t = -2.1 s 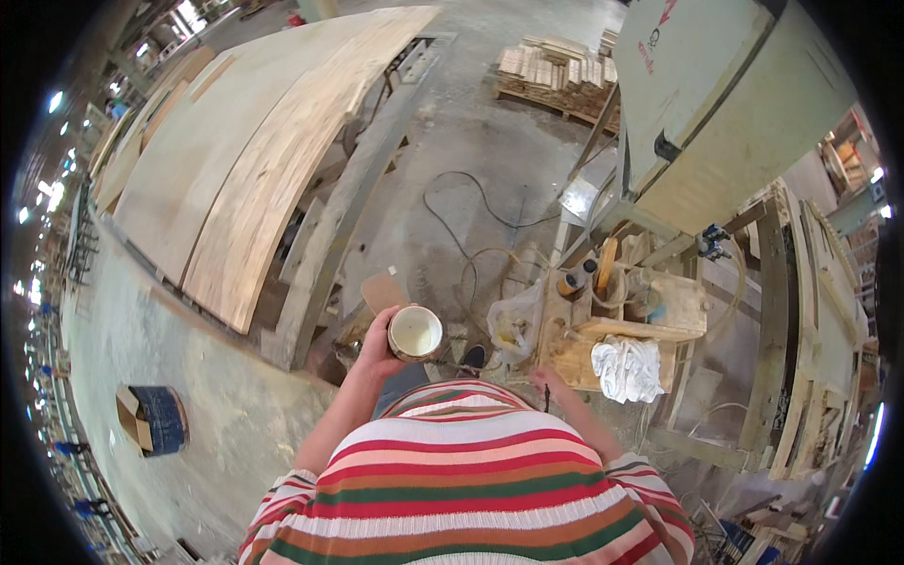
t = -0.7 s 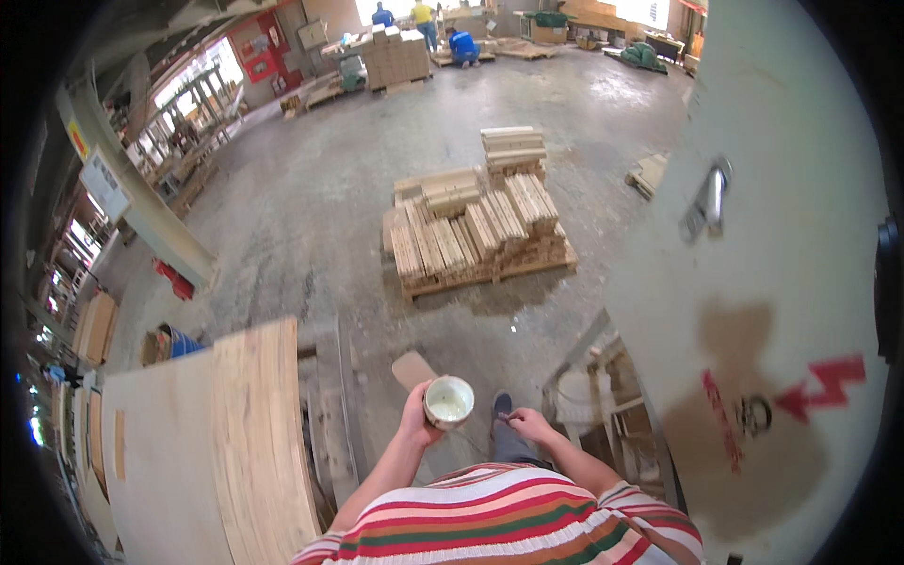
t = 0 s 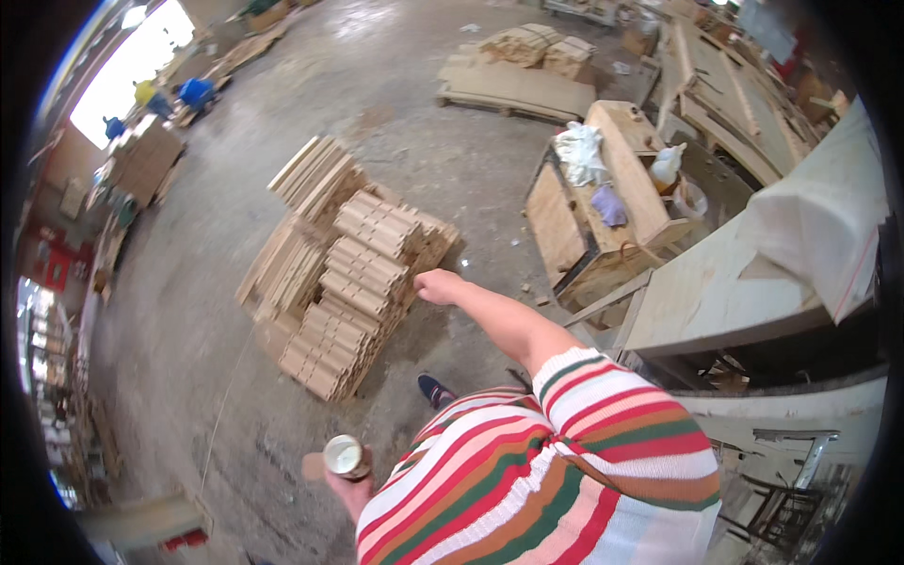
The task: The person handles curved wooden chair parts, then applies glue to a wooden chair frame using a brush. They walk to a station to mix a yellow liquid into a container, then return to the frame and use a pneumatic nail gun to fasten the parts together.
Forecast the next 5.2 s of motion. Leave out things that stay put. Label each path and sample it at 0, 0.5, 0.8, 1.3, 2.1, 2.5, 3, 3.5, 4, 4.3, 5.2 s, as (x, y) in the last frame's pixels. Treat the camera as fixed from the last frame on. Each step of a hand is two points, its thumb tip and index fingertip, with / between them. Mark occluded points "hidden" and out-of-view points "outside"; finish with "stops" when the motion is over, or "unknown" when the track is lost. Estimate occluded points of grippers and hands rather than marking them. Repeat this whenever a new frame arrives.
paper cup with white inside: (345, 456) (333, 219) (432, 166) (489, 118) (554, 70) (538, 57) (527, 34) (531, 11) (527, 12) (526, 10) (510, 23)
flat brown rounded card: (316, 466) (299, 199) (405, 138) (474, 91) (549, 49) (544, 37) (519, 10) outside outside outside outside
flat wooden stirring stick: hidden hidden hidden (697, 206) (641, 99) (558, 26) (546, 39) (552, 14) (550, 16) (553, 2) (539, 7)
left hand: (324, 456)/(336, 441) (316, 207)/(332, 202) (418, 146)/(434, 147) (482, 101)/(495, 106) (553, 56)/(559, 63) (544, 40)/(549, 50) (521, 12)/(528, 20) outside outside outside outside/(521, 12)
right hand: (424, 297)/(420, 293) (653, 195)/(668, 192) (690, 190)/(697, 191) (710, 214)/(713, 217) (644, 106)/(642, 114) (572, 32)/(569, 33) (562, 46)/(560, 48) (562, 27)/(561, 24) (563, 33)/(561, 30) (564, 18)/(563, 16) (553, 23)/(552, 21)

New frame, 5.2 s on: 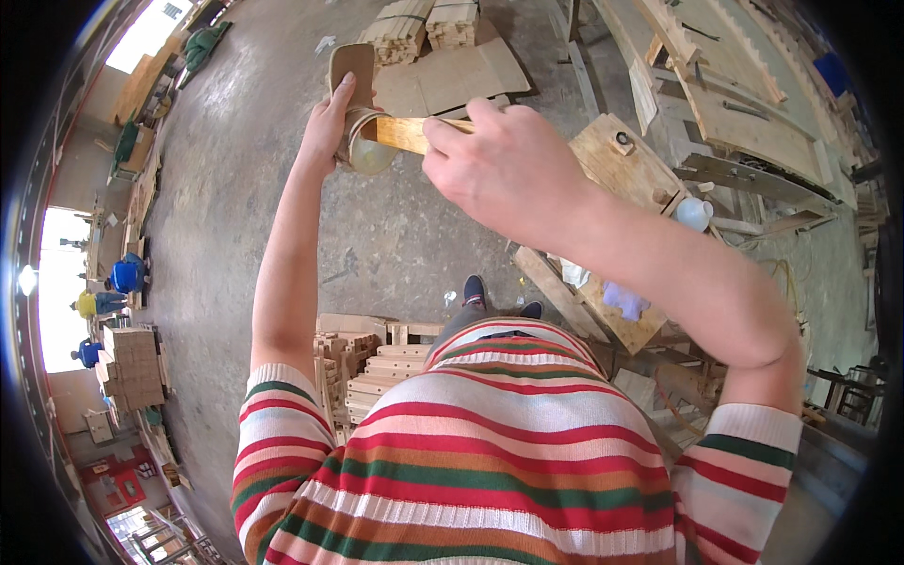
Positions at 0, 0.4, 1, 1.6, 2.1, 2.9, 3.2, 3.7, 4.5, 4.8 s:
paper cup with white inside: (367, 141) (355, 149) (342, 137) (351, 117) (342, 109) (335, 77) (336, 78) (322, 72) (320, 43) (329, 45)
flat brown rounded card: (353, 73) (315, 86) (299, 75) (292, 68) (272, 76) (266, 36) (269, 41) (264, 41) (282, 18) (298, 14)
flat wooden stirring stick: (410, 134) (421, 145) (426, 146) (397, 126) (372, 123) (398, 96) (404, 104) (371, 86) (314, 53) (319, 44)
left hand: (348, 77)/(369, 94) (301, 96)/(348, 92) (282, 90)/(349, 79) (274, 79)/(340, 60) (260, 89)/(319, 59) (253, 48)/(313, 25) (254, 53)/(311, 30) (252, 53)/(305, 32) (271, 26)/(315, 13) (287, 23)/(326, 15)
right hand: (466, 170)/(463, 163) (461, 136)/(454, 134) (463, 139)/(442, 141) (456, 126)/(454, 126) (436, 171)/(433, 168) (467, 145)/(464, 136) (469, 153)/(463, 140) (428, 123)/(424, 117) (343, 72)/(343, 67) (347, 63)/(347, 58)

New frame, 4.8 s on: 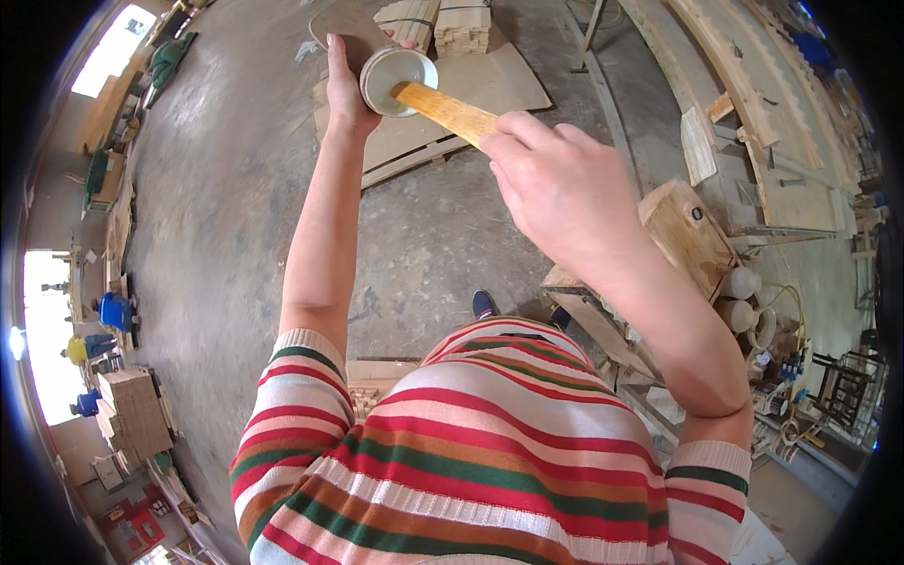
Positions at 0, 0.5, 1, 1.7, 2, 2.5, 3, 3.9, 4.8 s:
paper cup with white inside: (398, 82) (375, 101) (446, 55) (550, 73) (553, 78) (552, 73) (556, 70) (572, 16) (458, 38)
flat brown rounded card: (346, 25) (308, 57) outside outside outside outside outside outside (348, 54)
flat wooden stirring stick: (452, 114) (451, 126) (541, 100) (633, 136) (635, 132) (652, 150) (675, 136) (583, 139) (513, 142)
left hand: (329, 40)/(390, 33) (293, 72)/(358, 50) (357, 13)/(426, 4) outside/(552, 15) outside/(554, 21) outside/(552, 8) outside/(557, 5) outside (358, 61)/(384, 7)
right hand: (514, 168)/(513, 158) (522, 174)/(522, 166) (595, 174)/(596, 162) (672, 192)/(667, 179) (675, 189)/(672, 176) (700, 201)/(692, 183) (723, 186)/(709, 158) (637, 190)/(600, 163) (560, 202)/(513, 184)

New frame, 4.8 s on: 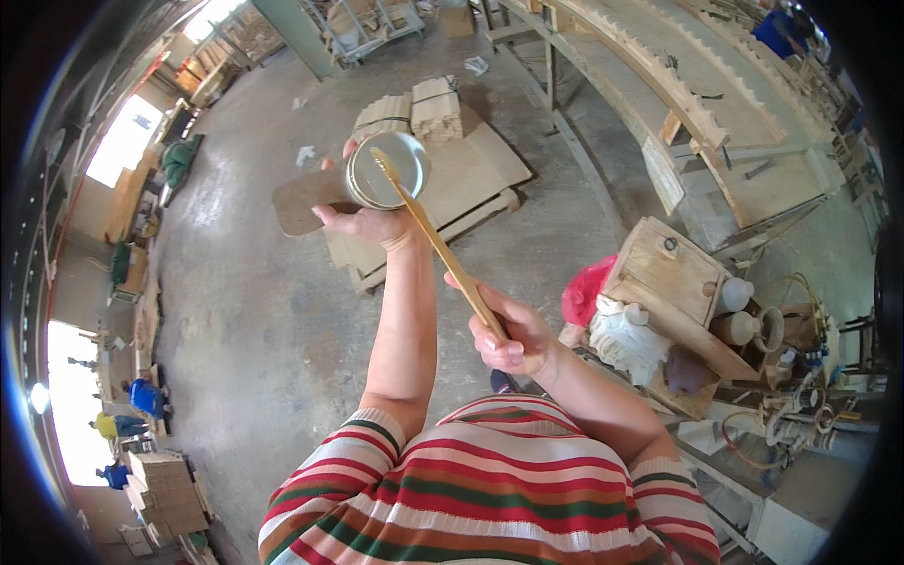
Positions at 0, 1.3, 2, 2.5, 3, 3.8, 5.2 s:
paper cup with white inside: (386, 169) (456, 414) (451, 406) (460, 404) (476, 397) (472, 403) (527, 319)
flat brown rounded card: (308, 202) (425, 410) (420, 396) (430, 390) (447, 380) (444, 385) (507, 284)
flat wooden stirring stick: (441, 247) (586, 314) (596, 304) (608, 280) (604, 278) (614, 270) (825, 349)
left hand: (315, 207)/(326, 155) (426, 410)/(441, 402) (422, 397)/(437, 390) (432, 392)/(447, 388) (450, 382)/(466, 379) (447, 387)/(462, 384) (515, 291)/(535, 292)
right hand: (490, 287)/(449, 281) (592, 331)/(596, 330) (613, 299)/(609, 300) (614, 269)/(616, 276) (614, 275)/(615, 273) (619, 267)/(624, 266) (825, 389)/(826, 388)

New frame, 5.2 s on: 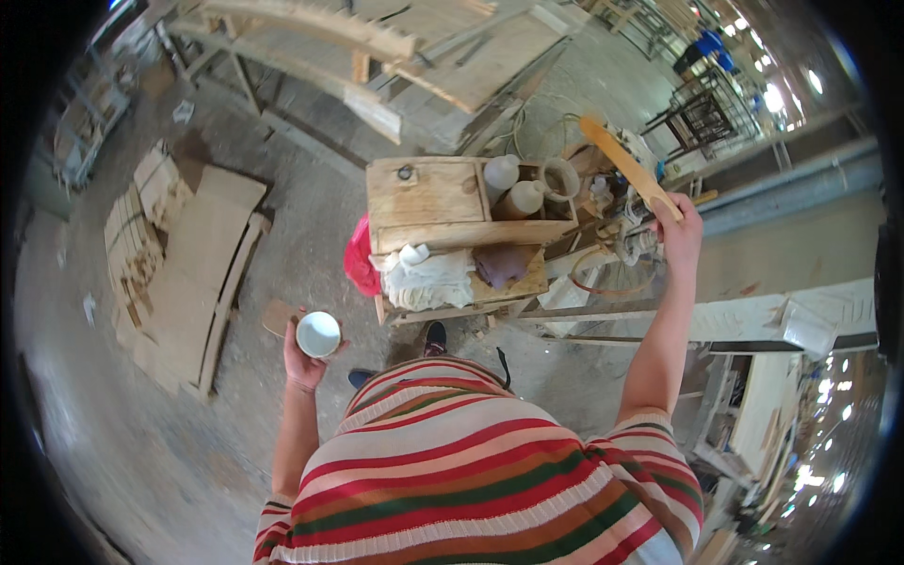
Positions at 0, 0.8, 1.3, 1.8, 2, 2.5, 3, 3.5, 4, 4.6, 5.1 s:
paper cup with white inside: (318, 335) (366, 321) (363, 312) (318, 289) (339, 273) (375, 264) (377, 284) (386, 284) (384, 285) (375, 304) (386, 306)
flat brown rounded card: (280, 318) (330, 307) (322, 289) (282, 276) (290, 250) (311, 233) (311, 252) (323, 250) (320, 247) (307, 256) (325, 249)
flat wooden stirring stick: (630, 168) (585, 176) stops
plastic bottle of amber liquid: (521, 199) (521, 199) (531, 200) (668, 175) (559, 188) (448, 273) (383, 306) (363, 320) (335, 327) (333, 364) (369, 370)
left hand: (290, 319)/(308, 306) (346, 307)/(362, 295) (337, 293)/(355, 282) (295, 275)/(321, 265) (305, 255)/(334, 244) (336, 242)/(370, 230) (337, 262)/(363, 252) (348, 262)/(374, 249) (342, 262)/(367, 251) (332, 273)/(360, 261) (350, 274)/(378, 262)
right hand: (655, 200)/(656, 199) (564, 213)/(568, 210) (512, 207)/(542, 186) (638, 183)/(669, 149) (543, 222)/(566, 134) (542, 272)/(464, 189) (507, 282)/(430, 204) (502, 293)/(444, 213) (481, 290)/(422, 217) (483, 285)/(402, 248) (502, 309)/(442, 260)

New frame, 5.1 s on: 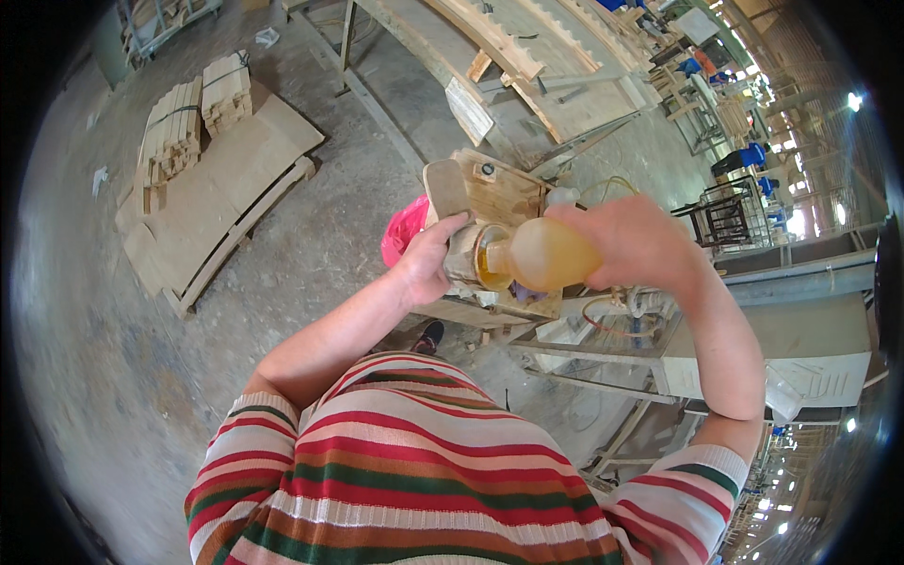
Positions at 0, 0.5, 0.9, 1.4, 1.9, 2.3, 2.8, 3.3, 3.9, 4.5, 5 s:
paper cup with white inside: (479, 256) (488, 261) (491, 242) (419, 236) (414, 230) (417, 235) (395, 247) (415, 222) (406, 227) (403, 233) (411, 236)
flat brown rounded card: (446, 188) (486, 192) (476, 186) (398, 194) (392, 188) (392, 192) (360, 218) (372, 183) (352, 201) stops
plastic bottle of amber liquid: (558, 254) (580, 284) (623, 265) (648, 211) (610, 218) (595, 208) (595, 208) (595, 208) hidden hidden hidden
translucent white plastic bottle: (562, 199) (562, 199) (562, 199) (562, 199) (562, 199) (562, 202) (593, 191) (656, 157) (484, 218) stops
left hand: (463, 216)/(484, 217) (492, 226)/(495, 209) (486, 203)/(498, 212) (411, 205)/(425, 210) (401, 202)/(418, 205) (403, 204)/(422, 208) (376, 222)/(397, 223) (391, 191)/(415, 191) (378, 205)/(408, 197) (378, 210)/(400, 203) (382, 214)/(405, 206)
right hand: (596, 274)/(568, 223) (568, 327)/(544, 261) (589, 312)/(569, 259) (598, 220)/(633, 226) (559, 234)/(589, 236) (546, 194)/(579, 207) (582, 185)/(616, 179) (633, 170)/(658, 146) (520, 244)/(498, 181) (522, 246)/(495, 175) (524, 248)/(504, 171)

